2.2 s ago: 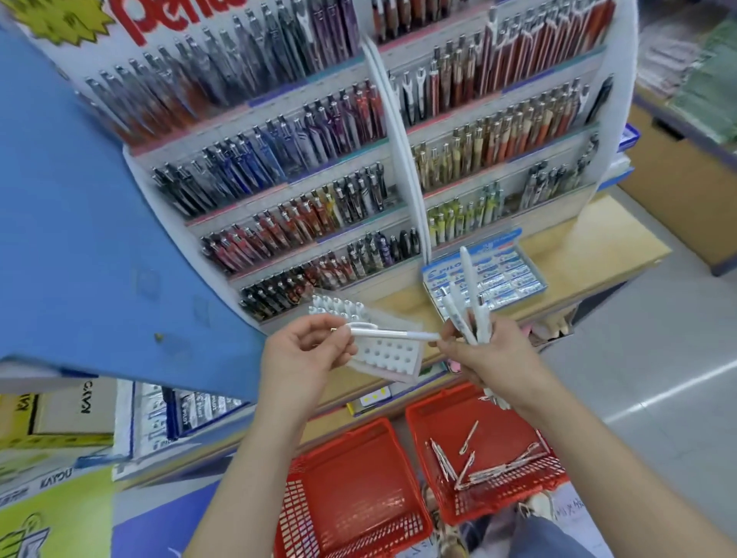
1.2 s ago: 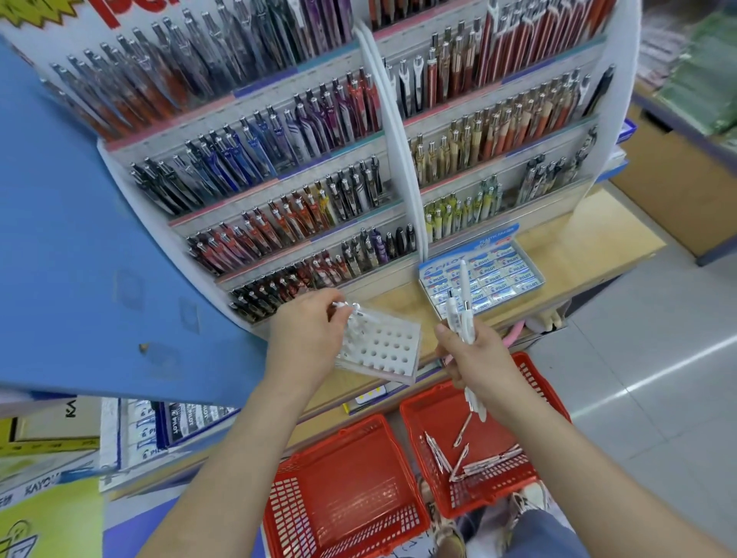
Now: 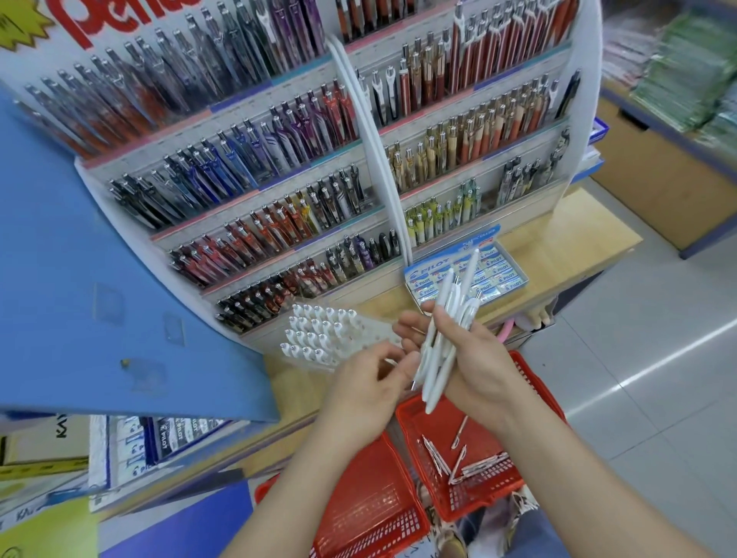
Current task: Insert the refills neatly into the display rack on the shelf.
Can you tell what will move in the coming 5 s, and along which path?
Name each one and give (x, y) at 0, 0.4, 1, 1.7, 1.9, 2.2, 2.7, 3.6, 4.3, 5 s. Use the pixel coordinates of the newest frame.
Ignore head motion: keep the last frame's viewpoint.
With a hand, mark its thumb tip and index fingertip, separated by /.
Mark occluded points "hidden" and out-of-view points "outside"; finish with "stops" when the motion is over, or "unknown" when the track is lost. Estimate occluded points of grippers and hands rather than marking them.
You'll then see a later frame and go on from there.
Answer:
bunch of white pens: (444, 334) (468, 322) (439, 344) (464, 363) (463, 369) (454, 365) (436, 373) (423, 364) (460, 370) (451, 365)
white pen: hidden (415, 322) (355, 342) (350, 334) (356, 332) (356, 332) hidden hidden hidden hidden
white pen: hidden hidden hidden hidden hidden hidden (397, 334) (378, 363) (325, 350) (333, 341)
left hand: (423, 353)/(416, 369) (381, 352)/(385, 355) (321, 341)/(323, 329) (345, 325)/(345, 323) (351, 322)/(349, 320) (353, 320)/(351, 319) (393, 306)/(388, 327) (346, 323)/(353, 318) (321, 322)/(322, 331) (343, 328)/(336, 330)
right hand: (430, 308)/(417, 305) (446, 297)/(442, 307) (402, 339)/(404, 346) (442, 338)/(431, 338) (441, 339)/(431, 343) (432, 346)/(415, 355) (402, 380)/(402, 377) (385, 354)/(367, 379) (442, 334)/(427, 332) (428, 340)/(404, 349)

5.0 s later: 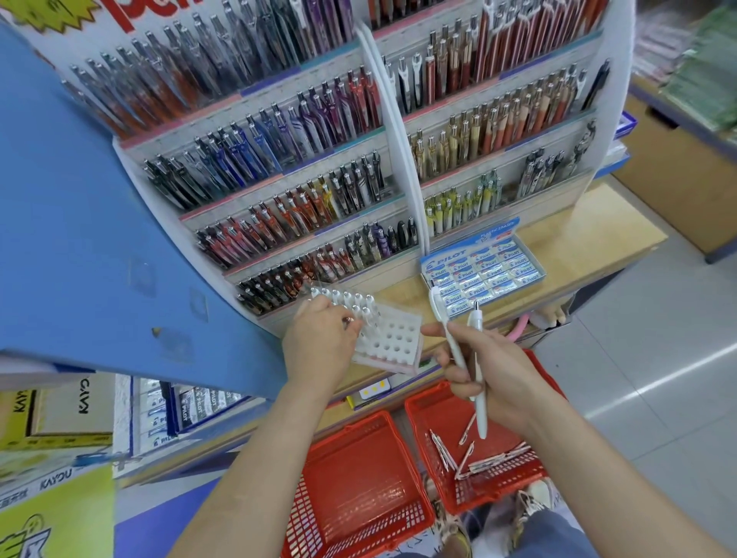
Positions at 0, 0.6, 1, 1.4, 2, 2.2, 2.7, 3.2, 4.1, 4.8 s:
white pen: hidden (407, 338) (350, 317) (358, 324) (357, 325) (358, 325) hidden hidden hidden hidden
white pen: hidden (469, 380) (473, 364) (471, 361) (465, 355) (456, 346) (434, 345) (363, 302) (375, 301) hidden
left hand: (360, 313)/(352, 315) (376, 308)/(379, 298) (341, 298)/(349, 296) (359, 310)/(359, 306) (367, 314)/(362, 315) (371, 313)/(364, 316) (407, 311)/(407, 310) (357, 278)/(360, 277) (389, 292)/(377, 290) (462, 362)/(469, 352)
right hand: (444, 326)/(420, 334) (417, 340)/(402, 360) (458, 324)/(440, 322) (458, 321)/(435, 321) (453, 327)/(427, 330) (443, 328)/(419, 321) (427, 349)/(418, 339) (441, 342)/(435, 331) (412, 348)/(416, 338) (570, 395)/(562, 390)

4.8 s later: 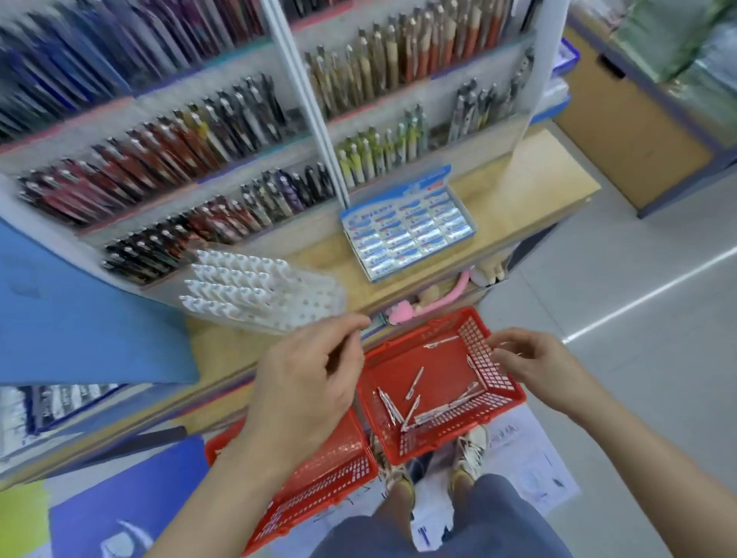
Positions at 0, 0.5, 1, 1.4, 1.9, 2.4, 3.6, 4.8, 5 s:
bunch of white pens: (389, 406) (389, 406) (390, 394) (406, 391) (422, 411) (424, 399) (523, 295) (324, 268) (338, 269)
white pen: hidden hidden hidden hidden hidden hidden (484, 332) (263, 308) (274, 320)
left hand: (359, 333)/(371, 320) (408, 397)/(410, 393) (399, 402)/(390, 391) (409, 397)/(401, 385) (427, 418)/(419, 414) (434, 392)/(431, 400) (463, 282)/(458, 300) (201, 249)/(211, 246) (217, 276)/(214, 272)
right hand: (492, 356)/(484, 351) (493, 388)/(485, 382) (427, 388)/(414, 374) (431, 379)/(426, 376) (446, 375)/(448, 379) (438, 381)/(432, 385) (503, 311)/(498, 337) (277, 324)/(299, 345) (299, 320)/(320, 346)

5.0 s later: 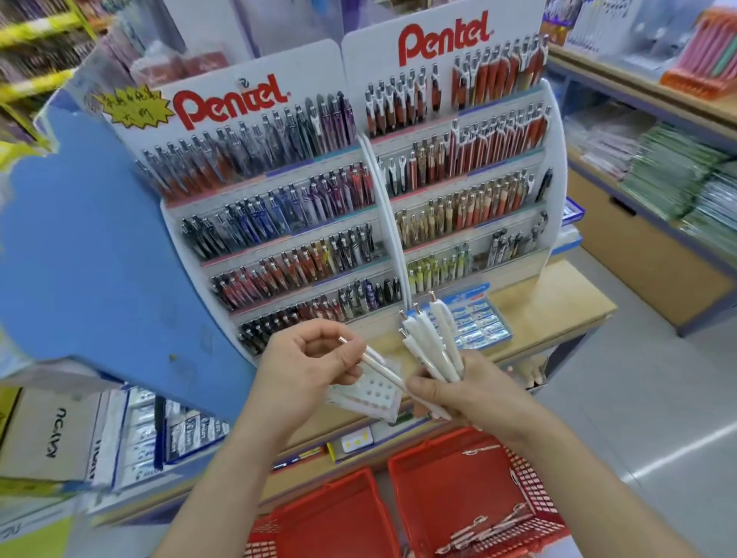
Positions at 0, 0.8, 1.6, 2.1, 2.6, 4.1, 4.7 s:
bunch of white pens: (434, 347) (426, 362) (429, 365) (430, 371) (427, 373) (442, 373) (437, 369)
white pen: (391, 376) (332, 356) (363, 364) (364, 358) hidden hidden hidden
white pen: hidden hidden hidden hidden (400, 379) (374, 346) hidden
white pen: hidden hidden hidden hidden hidden (420, 380) (352, 368)
left hand: (364, 346)/(361, 344) (311, 357)/(318, 350) (352, 355)/(360, 350) (360, 355)/(364, 352) (384, 348)/(381, 346) (385, 342)/(372, 338) (326, 349)/(333, 345)
right hand: (404, 379)/(417, 396) (404, 372)/(413, 386) (409, 376)/(417, 389) (414, 367)/(407, 372) (409, 377)/(403, 394) (424, 387)/(422, 387) (420, 378)/(410, 394)

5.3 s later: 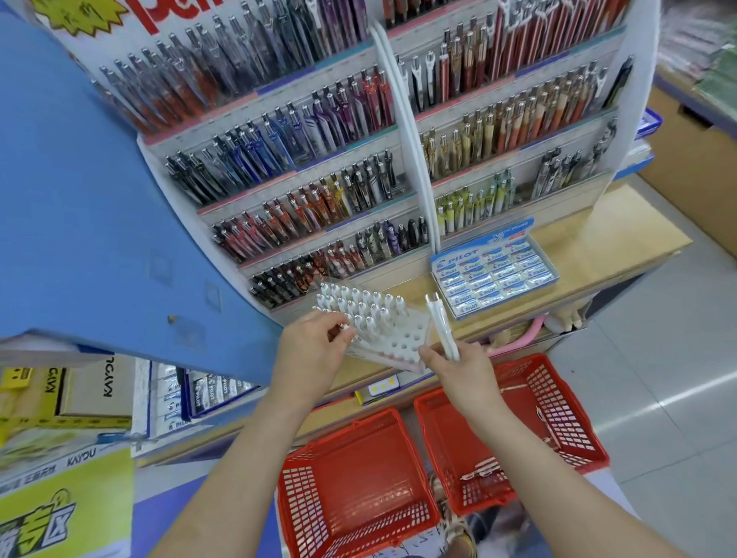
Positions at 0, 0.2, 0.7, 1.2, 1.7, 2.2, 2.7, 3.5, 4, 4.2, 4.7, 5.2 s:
white pen: hidden hidden hidden (404, 325) (361, 331) (367, 332) (363, 334) hidden hidden hidden hidden hidden
white pen: hidden hidden hidden hidden (456, 327) (441, 333) (441, 332) (396, 330) (375, 329) (383, 329) (378, 328) hidden
left hand: (354, 327)/(352, 326) (348, 318)/(353, 322) (358, 322)/(359, 322) (392, 309)/(393, 305) (340, 308)/(344, 307) (361, 313)/(360, 318) (370, 329)/(366, 330) (366, 312)/(373, 311) (369, 312)/(365, 315) (379, 317)/(373, 321) (388, 318)/(381, 320) (381, 311)/(387, 303)
right hand: (421, 346)/(425, 364) (432, 338)/(447, 367) (442, 332)/(425, 339) (426, 342)/(431, 364) (436, 340)/(437, 357) (417, 346)/(424, 359) (417, 347)/(422, 359) (420, 328)/(423, 356) (419, 340)/(428, 335) (410, 346)/(420, 344) (414, 341)/(416, 354) (474, 362)/(467, 358)

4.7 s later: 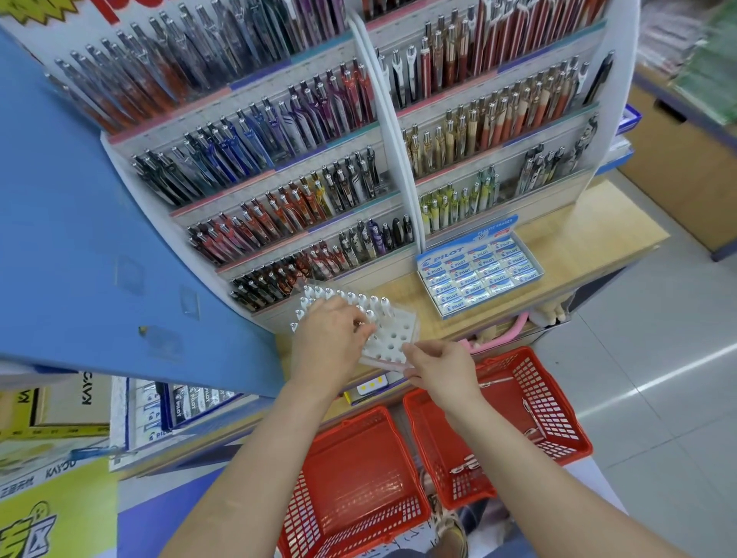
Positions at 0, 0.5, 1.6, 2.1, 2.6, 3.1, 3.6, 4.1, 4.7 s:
bunch of white pens: hidden (485, 460) (485, 460) (485, 460) (467, 431) (497, 417) (577, 410) (588, 348) (491, 314)
white pen: hidden hidden hidden hidden hidden (491, 423) (544, 410) (580, 369) (408, 323)
left hand: (374, 320)/(367, 322) (366, 314)/(372, 306) (476, 454)/(478, 451) (471, 461)/(475, 448) (465, 429)/(463, 426) (492, 422)/(496, 425) (538, 409)/(548, 413) (574, 374)/(597, 370) (376, 316)/(380, 311)
right hand: (401, 343)/(404, 356) (462, 362)/(454, 358) (527, 434)/(521, 416) (513, 427)/(512, 404) (515, 414)/(512, 400) (503, 401)/(502, 412) (575, 381)/(588, 391) (590, 352)/(614, 369) (467, 321)/(468, 326)

